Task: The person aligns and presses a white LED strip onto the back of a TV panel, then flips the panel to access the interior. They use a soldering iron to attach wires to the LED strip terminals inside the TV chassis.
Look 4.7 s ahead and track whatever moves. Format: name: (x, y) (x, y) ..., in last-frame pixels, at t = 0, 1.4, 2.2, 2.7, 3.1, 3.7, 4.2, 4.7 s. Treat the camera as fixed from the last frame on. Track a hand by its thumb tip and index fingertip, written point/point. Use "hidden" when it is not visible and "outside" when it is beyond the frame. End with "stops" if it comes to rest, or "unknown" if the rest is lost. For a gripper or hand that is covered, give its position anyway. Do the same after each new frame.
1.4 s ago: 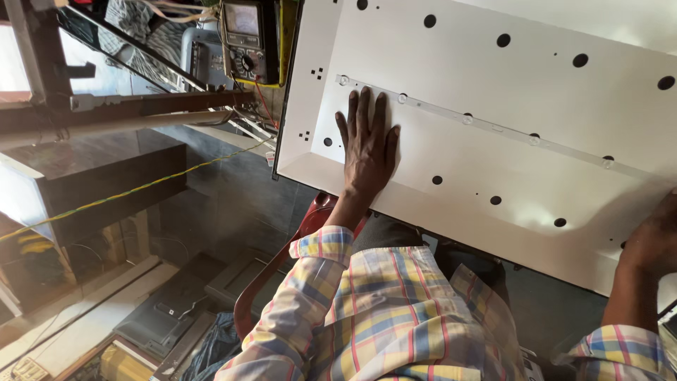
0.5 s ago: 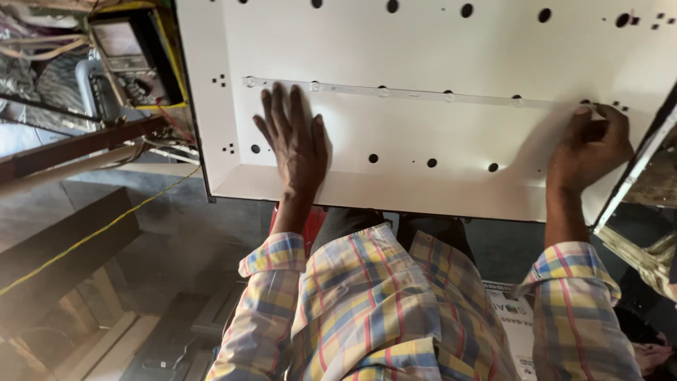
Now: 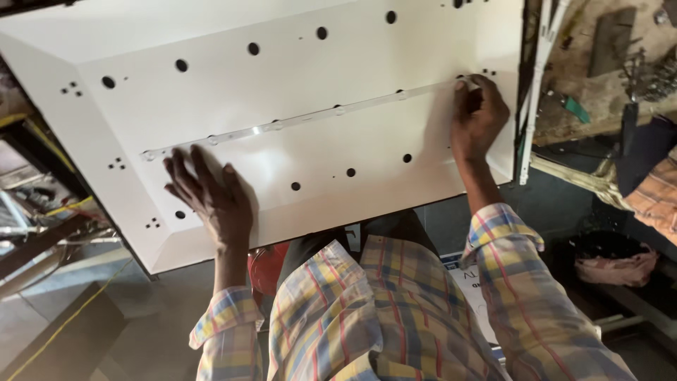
white LED strip: (312, 114) (323, 107) (328, 106) (317, 109) (320, 108) (324, 105) (318, 106) (314, 105)
left hand: (227, 168)/(193, 148) (231, 160)/(197, 139) (232, 159)/(195, 140) (276, 144)/(241, 117) (281, 148)/(250, 117) (279, 151)/(251, 120) (285, 156)/(262, 122) (290, 155)/(269, 123)
right hand: (463, 83)/(469, 78) (467, 79)/(477, 72) (477, 87)/(487, 76) (479, 110)/(486, 98) (468, 131)/(474, 119) (443, 152)/(447, 140) (386, 138)/(393, 114) (399, 116)/(397, 97)

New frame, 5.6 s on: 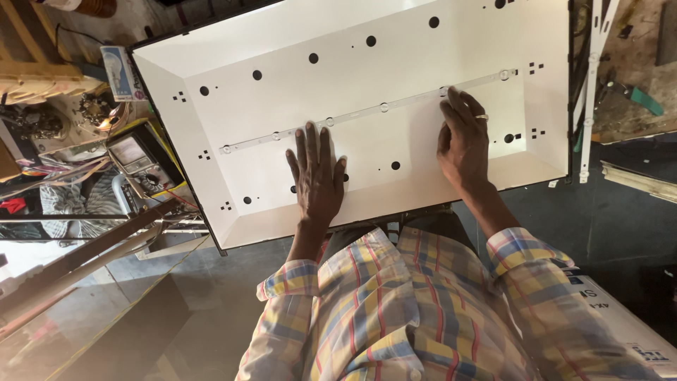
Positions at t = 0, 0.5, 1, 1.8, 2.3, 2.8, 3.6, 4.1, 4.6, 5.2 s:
left hand: (342, 159)/(324, 130) (341, 161)/(323, 132) (344, 159)/(325, 129) (341, 155)/(321, 126) (318, 157)/(287, 132) (299, 156)/(263, 134) (302, 156)/(266, 134) (307, 155)/(273, 131) (309, 153)/(276, 130) (313, 149)/(278, 125)

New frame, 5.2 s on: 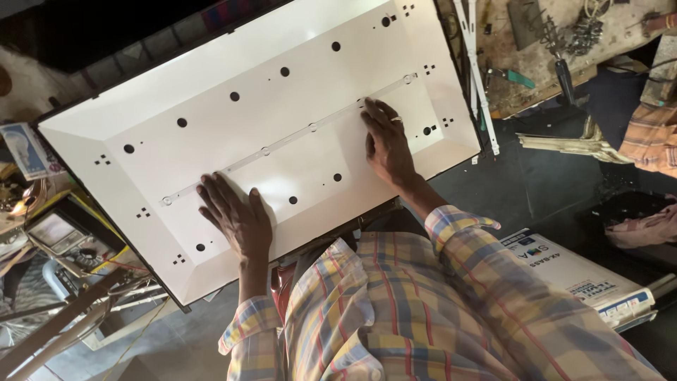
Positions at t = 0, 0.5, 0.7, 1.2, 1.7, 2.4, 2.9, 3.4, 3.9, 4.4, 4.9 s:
right hand: (373, 132)/(365, 115) (373, 132)/(365, 115) (373, 132)/(364, 116) (372, 135)/(363, 118) (370, 135)/(362, 120) (371, 134)/(363, 120) (370, 135)/(361, 121) (372, 135)/(363, 121) (372, 134)/(364, 119) (370, 132)/(363, 119) (359, 122)/(352, 112)

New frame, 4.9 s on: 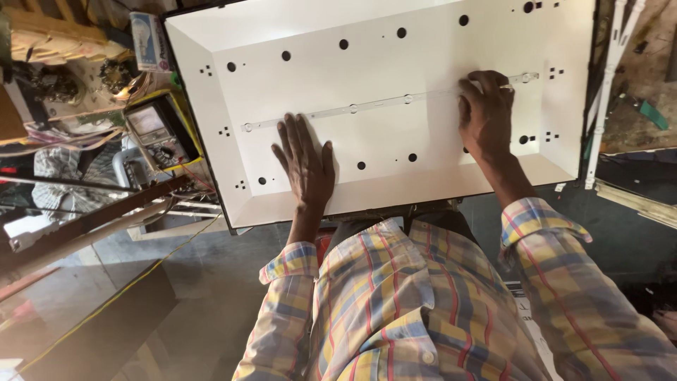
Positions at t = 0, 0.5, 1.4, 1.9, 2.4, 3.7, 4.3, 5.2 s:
white LED strip: (387, 103) (388, 101) (390, 98) (388, 99) (391, 101) (391, 100) (387, 104) (405, 125)
left hand: (328, 143)/(297, 118) (330, 141)/(298, 114) (331, 140)/(298, 114) (330, 141)/(298, 115) (330, 141)/(299, 116) (330, 141)/(298, 117) (326, 143)/(294, 118) (229, 118)/(203, 105)
right hand: (463, 102)/(461, 87) (466, 97)/(463, 85) (467, 96)/(464, 85) (468, 96)/(462, 84) (471, 98)/(462, 85) (474, 97)/(463, 88) (473, 106)/(459, 93) (479, 132)/(468, 112)

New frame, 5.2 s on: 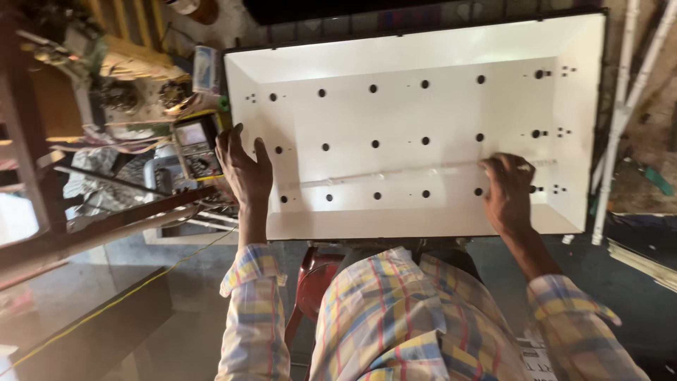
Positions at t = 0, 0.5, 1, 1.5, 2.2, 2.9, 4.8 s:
white LED strip: (421, 169) (416, 190) (425, 190) (429, 189) (429, 193) (429, 197) (414, 201)
white perforated reflector sheet: (413, 138) (413, 138) (413, 138) (408, 138) (411, 140) (409, 139) outside
left hand: (261, 142)/(240, 128) (250, 147)/(223, 131) (244, 133)/(211, 113) (245, 117)/(224, 108) (241, 105)/(230, 104) (246, 114)/(229, 104) outside
right hand: (490, 185)/(482, 165) (492, 193)/(486, 186) (500, 195)/(494, 189) (501, 194)/(495, 189) (500, 197)/(495, 191) (513, 207)/(504, 196) unknown

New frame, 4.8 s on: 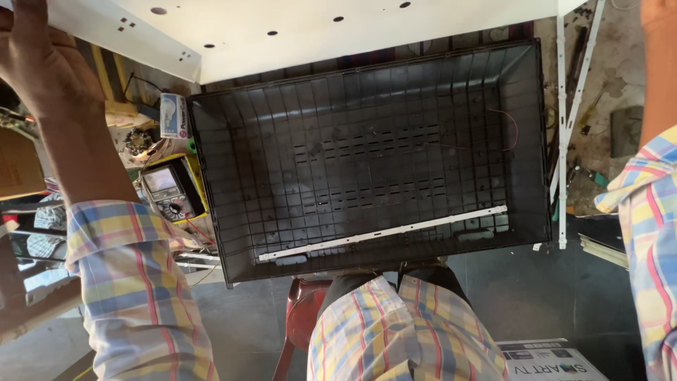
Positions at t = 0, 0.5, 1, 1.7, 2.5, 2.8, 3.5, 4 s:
white LED strip: (383, 233) (383, 233) (383, 233) (381, 225) (360, 135) (343, 115) (349, 98) (367, 84)
white perforated reflector sheet: (296, 26) (323, 28) (281, 26) stops
thin red and black wire: (514, 127) (514, 127) (514, 127) (514, 127) (518, 93) (519, 81) (531, 69) (548, 69)
left hand: outside/(28, 3) outside (190, 102)/(175, 91) (323, 239)/(324, 227) (290, 145)/(291, 142) (289, 112)/(288, 114) (310, 94)/(307, 85) (526, 89)/(521, 88)

